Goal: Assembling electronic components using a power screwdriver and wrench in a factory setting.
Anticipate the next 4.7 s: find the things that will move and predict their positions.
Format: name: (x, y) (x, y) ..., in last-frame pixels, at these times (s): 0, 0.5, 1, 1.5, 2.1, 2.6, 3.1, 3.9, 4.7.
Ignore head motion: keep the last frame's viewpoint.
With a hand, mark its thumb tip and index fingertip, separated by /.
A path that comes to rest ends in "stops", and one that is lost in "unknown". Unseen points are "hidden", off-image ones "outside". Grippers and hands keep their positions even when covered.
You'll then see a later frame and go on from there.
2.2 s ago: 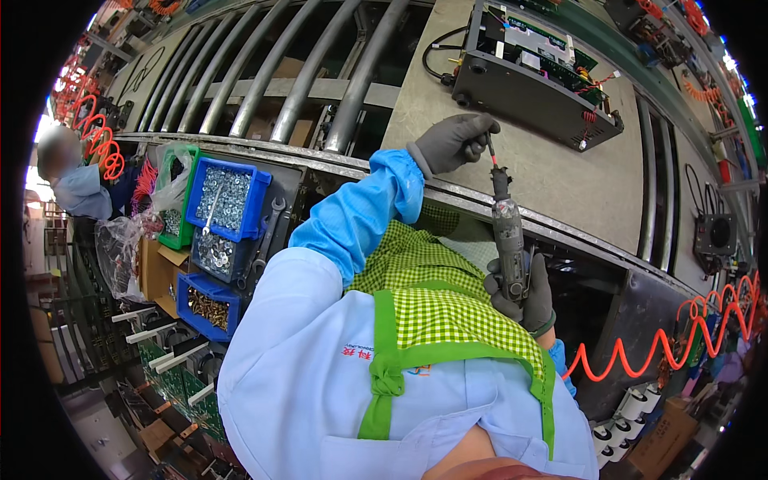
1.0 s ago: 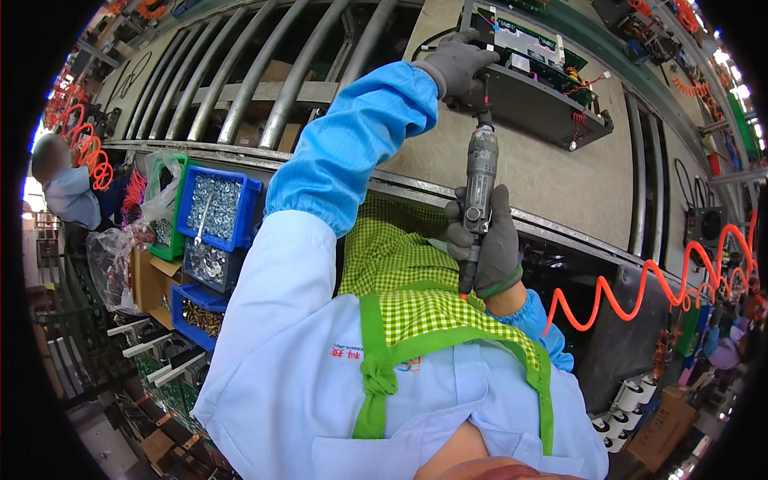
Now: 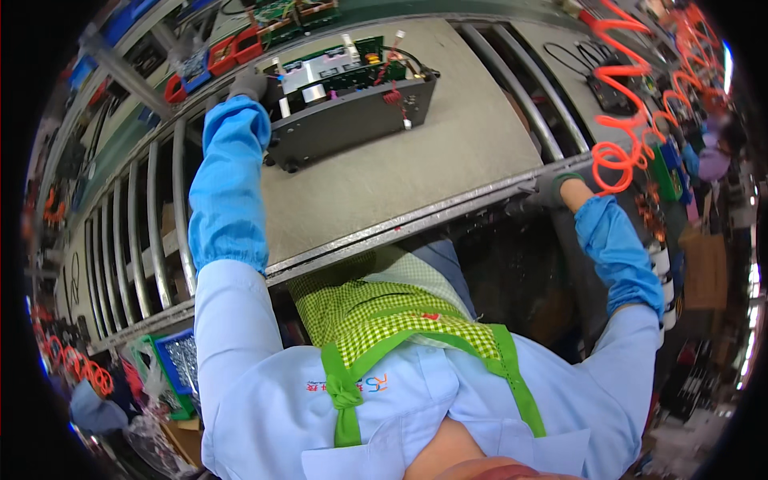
black chassis with circuit boards: (346, 102) (354, 111) (397, 130) (408, 91) (411, 95) (505, 83) (534, 83) (562, 88) (562, 88)
beige pallet board: (378, 154) (378, 154) (378, 154) (378, 154) (441, 126) (483, 107) (496, 86) (524, 93) (524, 93)
left hand: (270, 69)/(263, 63) (264, 102)/(246, 92) (343, 185)/(286, 157) (350, 157)/(322, 113) (339, 206)/(323, 178) (435, 189)/(422, 154) (455, 181)/(460, 168) (534, 349)/(542, 334) (577, 367)/(595, 358)
right hand: (529, 210)/(546, 201) (482, 175)/(478, 170) (469, 164)/(462, 152) (494, 146)/(497, 141) (478, 186)/(492, 167) (479, 193)/(493, 172) (481, 339)/(497, 330) (513, 412)/(513, 408) (582, 395)/(599, 371)

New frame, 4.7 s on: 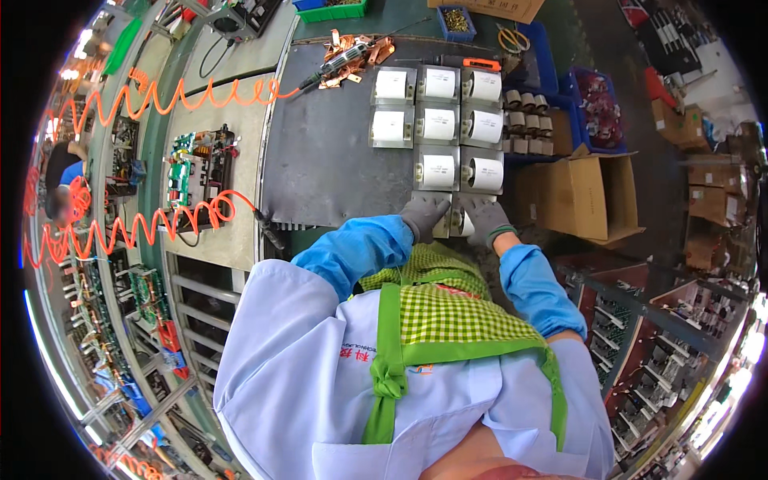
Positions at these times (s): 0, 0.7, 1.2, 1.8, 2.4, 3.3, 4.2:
white capacitor on metal bracket: (478, 218) (622, 187) (644, 141) (575, 121) (557, 148) (556, 151) (554, 156)
white capacitor on metal bracket: (432, 214) (567, 194) (581, 140) (534, 122) (533, 134) (533, 124) (537, 121)
left hand: (428, 239)/(442, 207) (572, 203)/(547, 166) (583, 137)/(574, 136) (534, 123)/(528, 128) (531, 135)/(523, 139) (534, 123)/(521, 126) (540, 121)/(528, 124)
right hand: (471, 239)/(466, 203) (615, 206)/(622, 169) (639, 146)/(646, 132) (572, 126)/(581, 121) (553, 151)/(564, 144) (550, 154)/(560, 150) (549, 160)/(555, 152)

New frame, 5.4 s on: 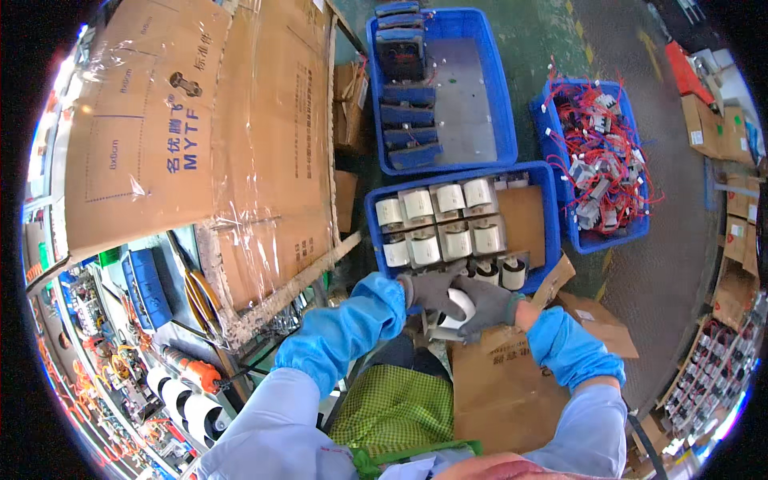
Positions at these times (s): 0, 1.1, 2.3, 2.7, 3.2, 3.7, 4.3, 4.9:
white capacitor on metal bracket: (451, 312) (516, 226) hidden hidden hidden hidden (509, 227) (509, 227)
white capacitor on metal bracket: hidden hidden (230, 459) (230, 459) (240, 459) (299, 414) (541, 227) (509, 188)
white capacitor on metal bracket: hidden hidden (260, 472) (271, 465) outside outside (375, 360) (392, 346)
left hand: (460, 316)/(461, 264) (436, 361)/(430, 337) (273, 459)/(229, 436) (295, 464)/(255, 445) outside outside/(232, 466) (361, 365)/(373, 344) (386, 350)/(377, 325)
right hand: (461, 334)/(454, 284) (507, 222)/(532, 211) (242, 406)/(199, 370) (249, 464)/(223, 453) (230, 455)/(225, 448) (311, 456)/(273, 406) (539, 247)/(556, 213) (513, 199)/(505, 172)

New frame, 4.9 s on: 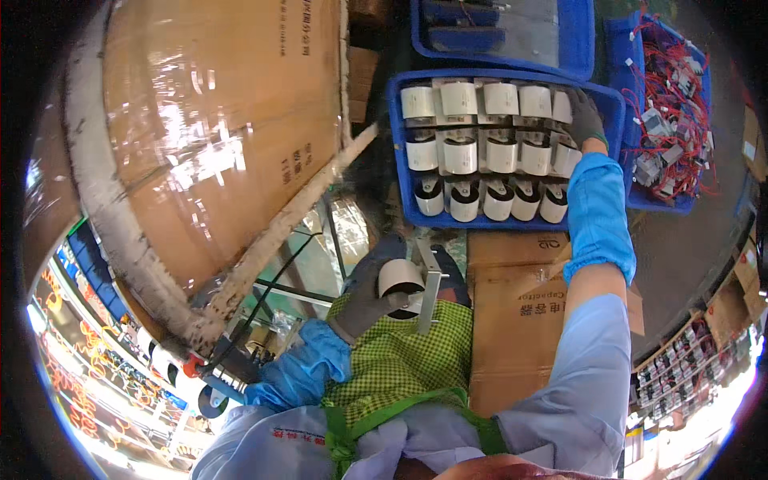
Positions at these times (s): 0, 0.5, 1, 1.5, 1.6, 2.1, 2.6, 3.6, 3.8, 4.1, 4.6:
white capacitor on metal bracket: (409, 286) (462, 197) (520, 194) (599, 120) (597, 121) (593, 118) (599, 121) hidden hidden hidden (596, 121)
white capacitor on metal bracket: hidden hidden hidden hidden hidden hidden hidden (203, 381) (221, 358) (244, 440) (596, 202)
white capacitor on metal bracket: hidden hidden hidden hidden hidden hidden hidden (234, 409) (247, 384) (251, 392) (322, 394)
left hand: (403, 294)/(391, 251) (468, 227)/(442, 175) (521, 227)/(528, 155) (476, 283)/(479, 244) (463, 285)/(467, 250) (437, 293)/(434, 264) (433, 301)/(432, 272) (249, 411)/(209, 395) (270, 393)/(223, 372) (271, 404)/(229, 380) (329, 444)/(295, 364)
right hand: (569, 121)/(567, 88) (559, 129)/(568, 86) (531, 203)/(528, 158) (610, 134)/(605, 106) (609, 133)/(602, 103) (605, 129)/(607, 104) (583, 126)/(610, 130) (233, 402)/(189, 390) (220, 366)/(194, 361) (259, 457)/(206, 433) (593, 234)/(608, 196)

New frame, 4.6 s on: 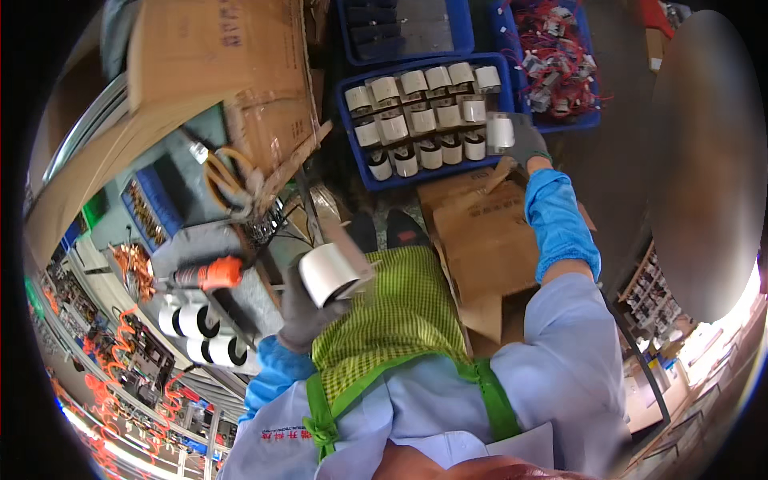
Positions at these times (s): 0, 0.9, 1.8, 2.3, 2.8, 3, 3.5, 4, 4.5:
white capacitor on metal bracket: (500, 132) (499, 115) (495, 115) stops
white capacitor on metal bracket: (335, 269) (381, 223) (408, 184) (430, 168) (505, 151) stops
left hand: (349, 317)/(310, 264) (384, 254)/(360, 223) (416, 213)/(389, 183) (439, 190)/(420, 150) (429, 208)/(421, 179) (420, 218)/(415, 194) (414, 223)/(410, 202) (417, 222)/(415, 202) (421, 226)/(420, 205)
right hand: (506, 153)/(506, 124) (503, 114)/(499, 104) (501, 119)/(498, 100) (435, 191)/(425, 148) (516, 156)/(508, 139) (514, 155)/(508, 139) (510, 165)/(505, 145) stops

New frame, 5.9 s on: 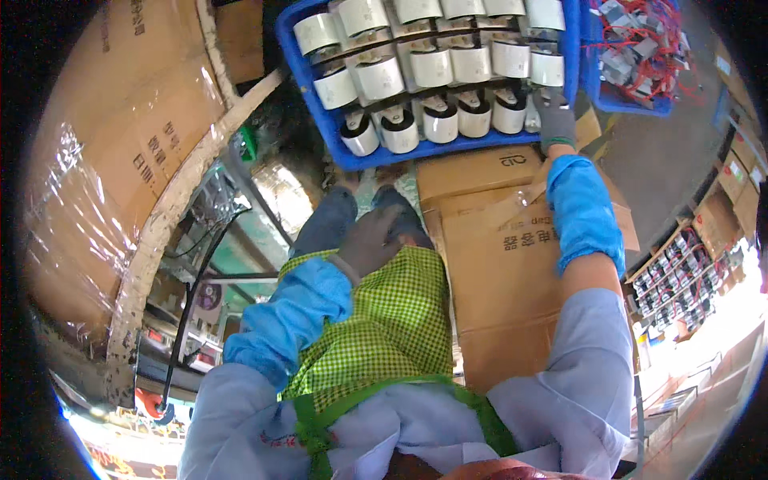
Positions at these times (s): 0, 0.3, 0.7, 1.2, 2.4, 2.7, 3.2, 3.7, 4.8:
white capacitor on metal bracket: hidden hidden hidden hidden (158, 384) (173, 436) (512, 300) (495, 132) (482, 110)
white capacitor on metal bracket: hidden hidden hidden hidden (186, 380) (208, 414) (332, 414) (395, 139) (413, 106)
left hand: (399, 243)/(396, 211) (388, 241)/(385, 212) (433, 211)/(431, 181) (401, 276)/(395, 244) (203, 383)/(169, 377) (219, 426)/(198, 405) (270, 401)/(303, 385) (364, 115)/(380, 118) (427, 118)/(408, 101)
right hand: (548, 114)/(534, 92) (547, 117)/(544, 96) (539, 118)/(527, 96) (494, 122)/(512, 100) (164, 382)/(140, 382) (191, 441)/(153, 435) (517, 309)/(531, 222) (496, 112)/(484, 102) (491, 119)/(504, 93)

